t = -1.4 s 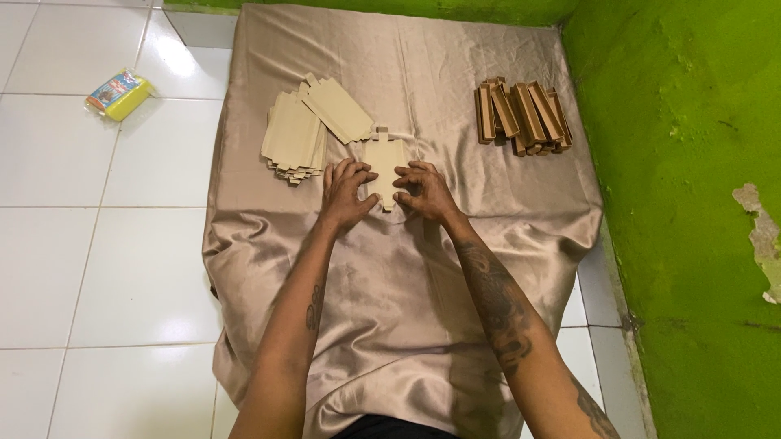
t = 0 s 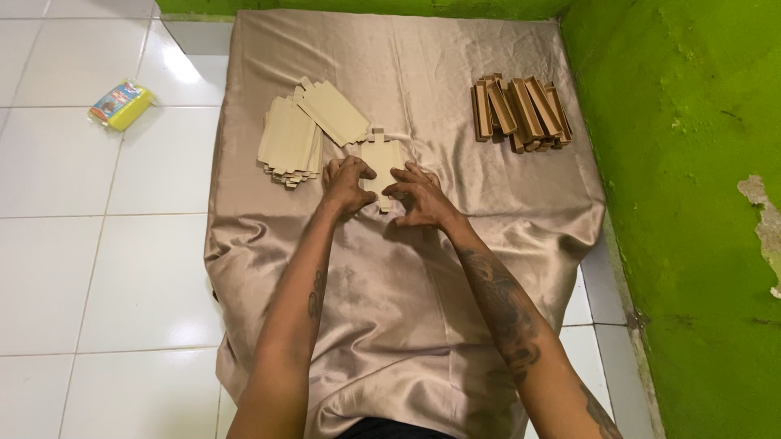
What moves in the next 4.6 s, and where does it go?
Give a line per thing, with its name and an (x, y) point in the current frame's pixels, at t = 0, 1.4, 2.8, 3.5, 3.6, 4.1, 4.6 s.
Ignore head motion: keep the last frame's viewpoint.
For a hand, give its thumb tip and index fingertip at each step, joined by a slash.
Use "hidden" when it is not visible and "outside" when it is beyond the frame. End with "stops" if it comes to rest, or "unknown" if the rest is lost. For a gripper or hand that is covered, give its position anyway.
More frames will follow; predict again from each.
cream and brown cardboard box blank: (382, 172) (375, 165) (381, 197) (380, 197) (380, 197) (384, 194) (377, 204)
left hand: (373, 199)/(373, 179) (377, 197)/(369, 182) (372, 202)/(370, 167) (371, 200)/(375, 174) (371, 200)/(374, 172) (374, 199)/(371, 164) (374, 169)/(372, 161)
right hand: (395, 224)/(384, 195) (383, 186)/(385, 180) (385, 164)/(384, 159) (387, 179)/(379, 174) (387, 179)/(376, 172) (400, 173)/(393, 156) (379, 226)/(383, 197)

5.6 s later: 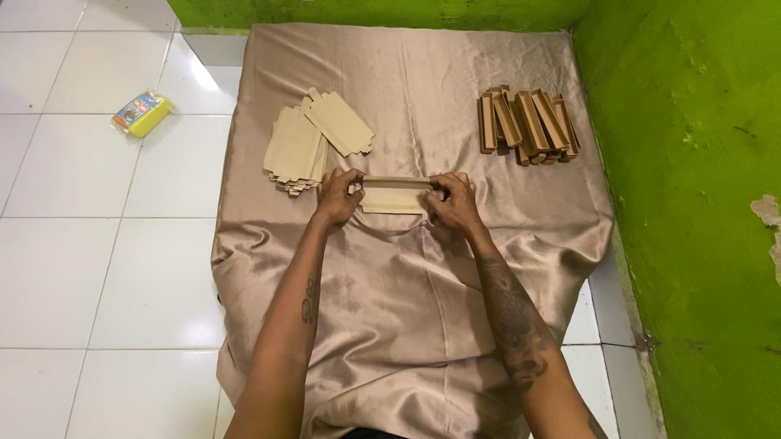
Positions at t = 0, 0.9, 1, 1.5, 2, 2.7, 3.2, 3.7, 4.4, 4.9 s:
left hand: (362, 195)/(365, 182) (367, 192)/(368, 188) (365, 194)/(373, 186) (365, 195)/(375, 196) (363, 201)/(387, 192) (365, 207)/(376, 192) (369, 187)/(369, 180) (371, 197)/(375, 197) (364, 203)/(365, 196) (365, 212)/(371, 185)
right hand: (428, 199)/(426, 184) (435, 193)/(426, 185) (437, 194)/(428, 189) (434, 199)/(428, 198) (433, 201)/(416, 193) (444, 199)/(428, 191) (423, 187)/(422, 180) (420, 197)/(420, 194) (424, 196)/(414, 191) (432, 214)/(428, 180)

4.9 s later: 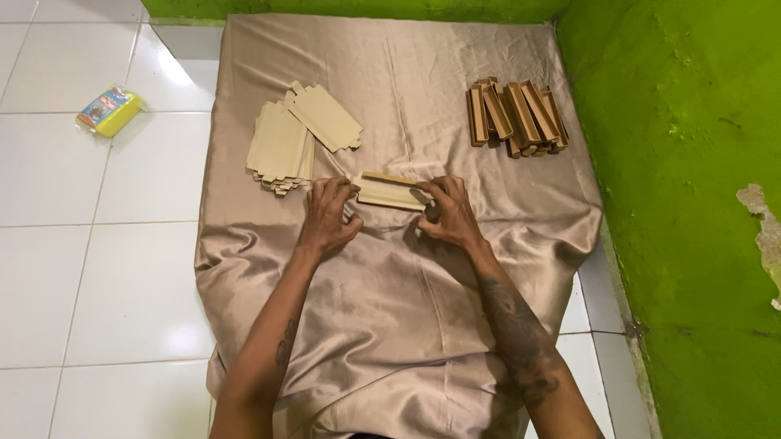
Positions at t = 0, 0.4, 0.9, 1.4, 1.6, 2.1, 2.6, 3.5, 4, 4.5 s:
left hand: (353, 221)/(357, 193) (362, 217)/(360, 194) (361, 206)/(360, 204) (372, 220)/(377, 205) (372, 226)/(373, 202) (380, 238)/(363, 206) (387, 232)/(368, 210) (383, 238)/(383, 201) (377, 222)/(368, 201) (388, 233)/(362, 202)
right hand: (422, 220)/(416, 185) (417, 210)/(413, 201) (408, 210)/(421, 196) (387, 230)/(381, 209) (389, 231)/(382, 203) (421, 230)/(411, 207) (408, 215)/(410, 212) (408, 220)/(395, 205) (402, 221)/(407, 201) (396, 237)/(402, 186)

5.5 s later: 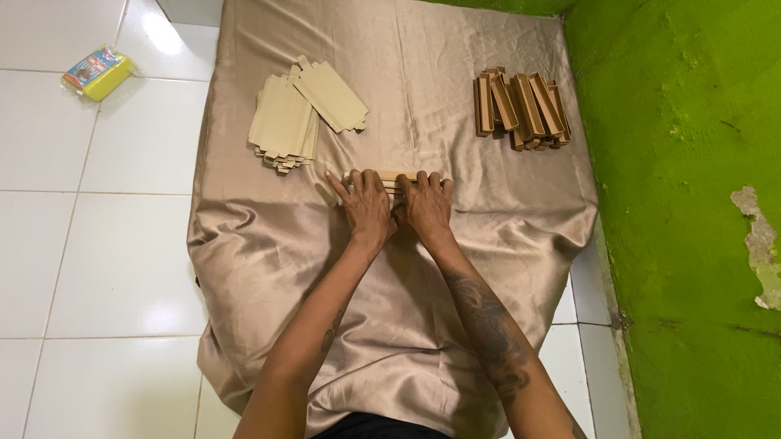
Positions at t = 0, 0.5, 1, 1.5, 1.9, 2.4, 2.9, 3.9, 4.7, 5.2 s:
left hand: (384, 207)/(370, 182) (384, 181)/(375, 180) (376, 182)/(376, 179) (383, 179)/(386, 175) (387, 188)/(384, 171) (398, 198)/(384, 170) stops
right hand: (404, 203)/(399, 180) (407, 182)/(409, 178) (409, 169)/(409, 168) (409, 169)/(408, 167) (402, 194)/(396, 179) (407, 198)/(402, 174) (412, 196)/(419, 167) (407, 200)/(405, 178) (408, 216)/(402, 180) (417, 221)/(407, 179)

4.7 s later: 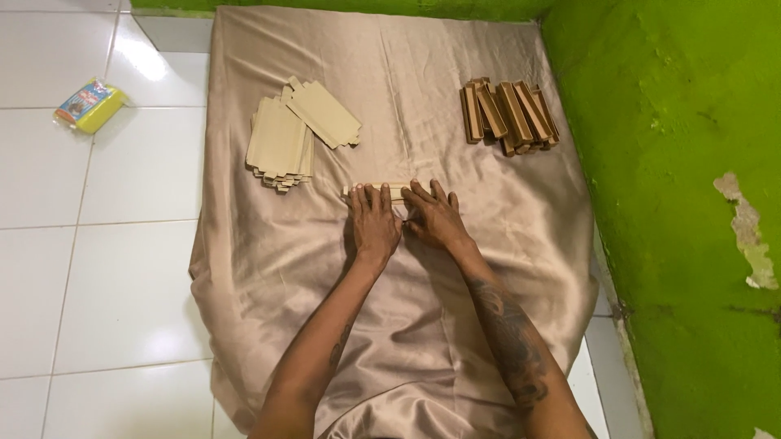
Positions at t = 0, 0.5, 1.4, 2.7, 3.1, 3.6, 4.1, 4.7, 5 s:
left hand: (398, 219)/(385, 188) (398, 215)/(388, 183) (387, 200)/(381, 197) (394, 187)/(382, 195) (389, 190)/(386, 188) (385, 200)/(390, 190) (388, 200)/(384, 199) (389, 196)/(390, 196) (391, 202)/(391, 195)
right hand: (411, 227)/(402, 192) (420, 231)/(407, 190) (438, 188)/(433, 177) (411, 198)/(406, 190) (406, 206)/(404, 202) (430, 197)/(422, 193) (421, 200)/(418, 196) (418, 199)/(416, 195) (416, 198)/(414, 187)

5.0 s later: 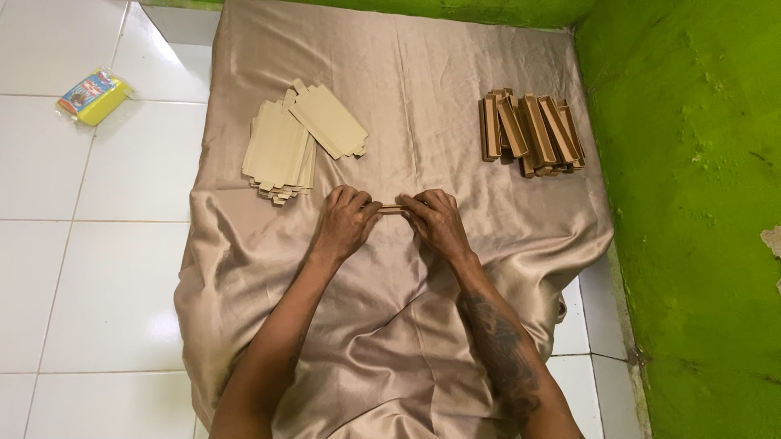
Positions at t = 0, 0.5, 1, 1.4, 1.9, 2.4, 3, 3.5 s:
left hand: (378, 215)/(378, 207) (376, 217)/(378, 196) (380, 214)/(394, 206) (389, 210)/(389, 206) stops
right hand: (404, 213)/(403, 201) (408, 216)/(416, 189) (422, 217)/(419, 208) (414, 215)/(418, 210) (425, 214)/(436, 215) (425, 214)/(429, 211) (424, 215)/(425, 207) (428, 216)/(428, 197)

